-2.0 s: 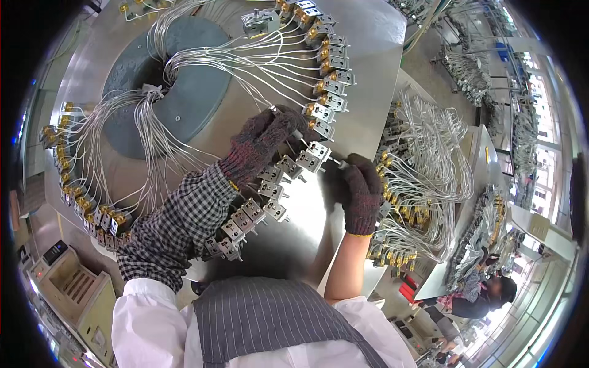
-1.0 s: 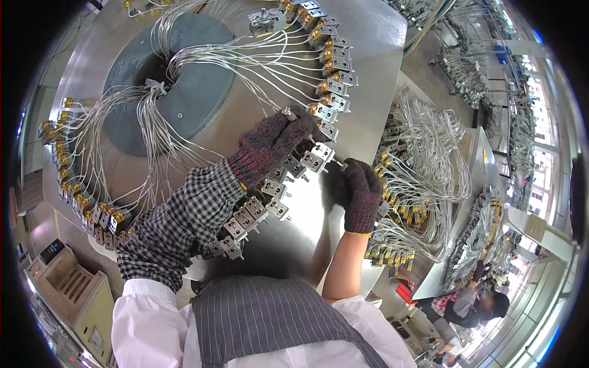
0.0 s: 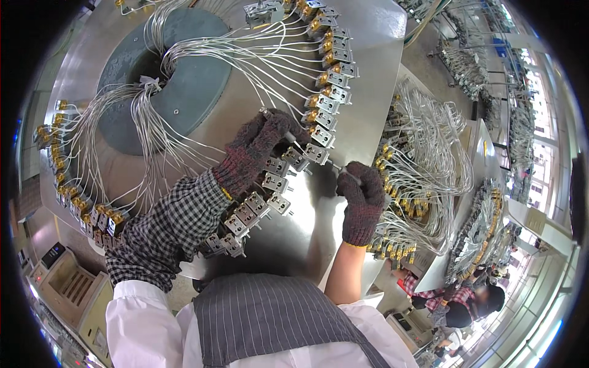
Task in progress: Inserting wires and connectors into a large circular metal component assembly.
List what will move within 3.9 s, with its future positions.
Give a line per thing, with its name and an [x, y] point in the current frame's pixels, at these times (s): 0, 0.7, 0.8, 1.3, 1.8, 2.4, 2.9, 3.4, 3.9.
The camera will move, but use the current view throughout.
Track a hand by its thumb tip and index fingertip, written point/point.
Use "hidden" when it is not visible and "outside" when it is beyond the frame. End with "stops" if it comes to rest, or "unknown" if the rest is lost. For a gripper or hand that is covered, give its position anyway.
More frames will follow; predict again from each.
slim grey screwdriver with silver cap: [283, 132] [290, 139] [293, 139] [296, 139] [294, 136] [273, 137] [270, 131] [267, 125] [263, 119]
slim grey screwdriver: [347, 173] [351, 177] [351, 178] [351, 178] [351, 178] [340, 173] [339, 172] [330, 161] [340, 177]
metal thermostat with capillary tube: [317, 154] [320, 164] [322, 165] [322, 164] [323, 165] [323, 161] [304, 152] [312, 155] hidden
left hand: [281, 116]/[295, 129] [295, 142]/[304, 136] [302, 140]/[311, 140] [305, 139]/[315, 143] [301, 135]/[313, 139] [269, 129]/[293, 132] [316, 90]/[336, 107] [347, 122]/[359, 141] [253, 109]/[263, 106]
right hand: [346, 180]/[351, 170] [351, 180]/[354, 170] [352, 181]/[353, 171] [351, 180]/[351, 171] [353, 179]/[353, 171] [337, 177]/[340, 170] [345, 174]/[337, 172] [333, 169]/[330, 162] [338, 186]/[345, 176]

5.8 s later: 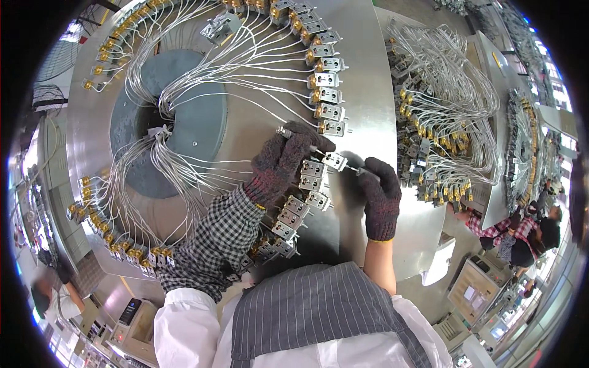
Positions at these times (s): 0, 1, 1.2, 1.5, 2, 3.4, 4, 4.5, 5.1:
slim grey screwdriver with silver cap: [302, 144] [299, 138] [300, 140] [301, 142] [296, 136] [279, 153] [281, 154] [280, 156] [284, 161]
metal thermostat with capillary tube: [335, 161] [333, 161] [333, 161] [334, 161] [332, 160] [321, 147] stops
left hand: [300, 134]/[314, 140] [298, 129]/[314, 137] [301, 131]/[314, 139] [304, 135]/[317, 140] [293, 125]/[310, 134] [284, 149]/[294, 148] [275, 148]/[298, 153] [270, 147]/[297, 159] [276, 152]/[301, 153]
right hand: [365, 177]/[367, 165] [364, 179]/[366, 166] [364, 179]/[366, 167] [367, 177]/[367, 168] [361, 180]/[365, 169] [363, 174]/[357, 159] [360, 173]/[355, 160] [358, 172]/[354, 164] [361, 173]/[355, 166]

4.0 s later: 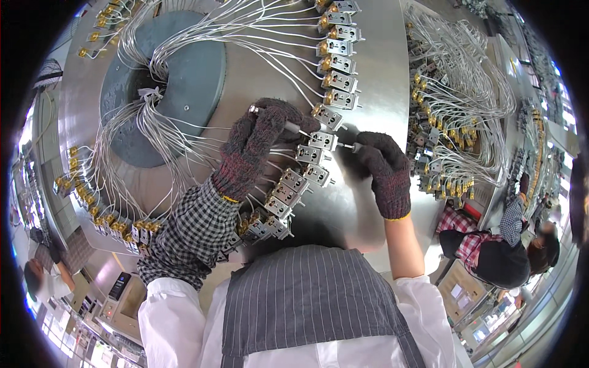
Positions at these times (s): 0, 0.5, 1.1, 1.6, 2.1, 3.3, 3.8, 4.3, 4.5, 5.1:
slim grey screwdriver with silver cap: [281, 121] [280, 123] [284, 129] [292, 131] [287, 128] [255, 125] [276, 125] [277, 126] [261, 140] [280, 147]
slim grey screwdriver: [360, 148] [359, 150] [359, 153] [363, 156] [362, 153] [350, 154] [356, 155] [358, 156] [361, 164] [355, 177]
metal thermostat with capillary tube: [323, 141] [322, 141] [326, 145] [331, 147] [328, 145] [311, 142] [321, 144] [321, 143] [318, 136] [318, 136]
metal thermostat with capillary tube: [309, 155] [309, 155] [309, 155] [309, 155] [309, 155] [309, 155] [309, 155] [309, 155] [309, 155] [320, 161]
left hand: [275, 113]/[300, 122] [269, 112]/[299, 129] [276, 117]/[304, 122] [289, 118]/[310, 128] [287, 119]/[306, 122] [239, 122]/[255, 115] [264, 113]/[294, 120] [270, 117]/[290, 122] [250, 128]/[275, 129] [277, 137]/[298, 142]
right hand: [366, 152]/[361, 138] [363, 151]/[360, 142] [367, 153]/[360, 144] [369, 154]/[362, 149] [365, 158]/[361, 147] [353, 156]/[349, 150] [353, 163]/[355, 152] [358, 162]/[361, 147] [361, 173]/[365, 158] [355, 182]/[358, 167]

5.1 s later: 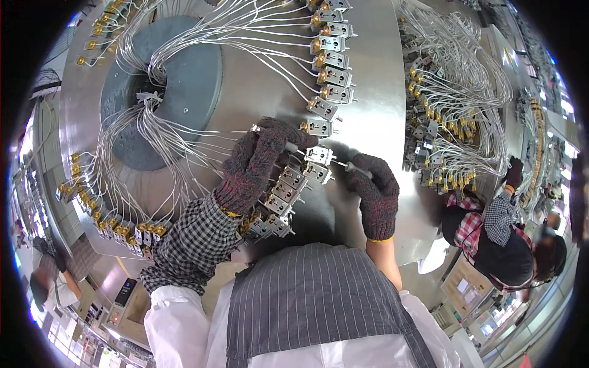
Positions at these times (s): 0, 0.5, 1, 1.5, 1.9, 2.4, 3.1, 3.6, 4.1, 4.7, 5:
slim grey screwdriver with silver cap: [280, 142] [275, 141] [270, 142] [260, 144] [267, 141] [263, 146] [267, 145] [262, 146] [279, 141] [274, 138] [273, 138]
slim grey screwdriver: [355, 169] [351, 169] [349, 164] [343, 166] [340, 164] [344, 165] [344, 166] [342, 166] [350, 169] stops
left hand: [276, 131]/[297, 136] [271, 137]/[285, 132] [255, 123]/[291, 132] [248, 135]/[266, 134] [259, 132]/[278, 136] [258, 140]/[273, 139] [258, 136]/[277, 137] [258, 141]/[277, 141] [287, 142]/[289, 124] [273, 148]/[277, 124] [272, 148]/[277, 127]
right hand: [355, 174]/[358, 160] [355, 170]/[352, 160] [353, 177]/[350, 166] [342, 168]/[341, 157] [340, 168]/[340, 156] [342, 165]/[342, 153] [347, 164]/[344, 157] [347, 164]/[342, 158] [353, 171]/[348, 164] [350, 172]/[352, 160] [352, 177]/[357, 163]

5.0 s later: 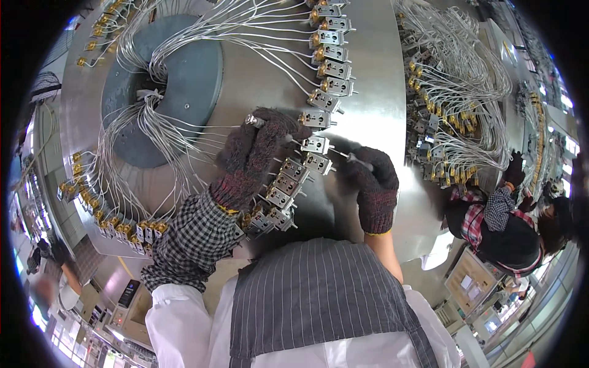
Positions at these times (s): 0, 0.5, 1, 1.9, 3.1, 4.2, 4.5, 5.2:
slim grey screwdriver with silver cap: [276, 132] [278, 145] [287, 146] [288, 146] [295, 149] [293, 147] [291, 150] [298, 146]
slim grey screwdriver: [355, 160] [354, 180] [354, 186] [352, 185] [353, 187] [353, 185] [351, 188] [356, 190]
metal thermostat with capillary tube: [318, 164] [318, 166] [320, 170] [321, 170] [324, 172] [325, 171] [325, 173] [329, 175]
left hand: [275, 141]/[280, 120] [272, 132]/[293, 147] [285, 134]/[305, 151] [285, 134]/[302, 149] [299, 142]/[313, 151] [292, 136]/[313, 147] [306, 157]/[310, 148] [303, 139]/[316, 143]
right hand: [355, 170]/[360, 155] [352, 184]/[357, 173] [353, 190]/[357, 180] [353, 190]/[356, 177] [356, 190]/[356, 178] [357, 187]/[353, 179] [356, 185]/[350, 184] [356, 191]/[356, 182]

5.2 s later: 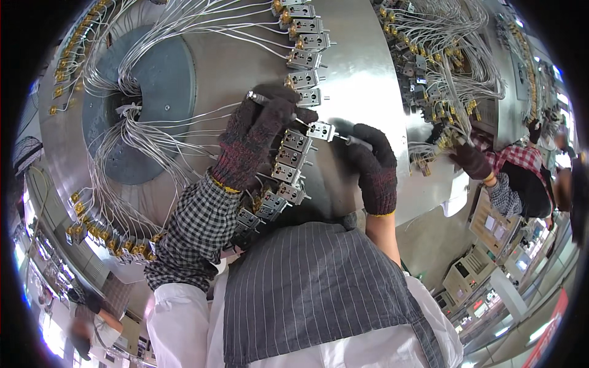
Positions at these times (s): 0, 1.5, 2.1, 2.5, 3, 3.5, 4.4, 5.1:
left hand: [281, 99]/[297, 102] [272, 94]/[291, 100] [273, 93]/[293, 105] [281, 95]/[301, 105] [293, 118]/[298, 101] [291, 118]/[300, 110] [288, 113]/[306, 116] [281, 108]/[300, 111]

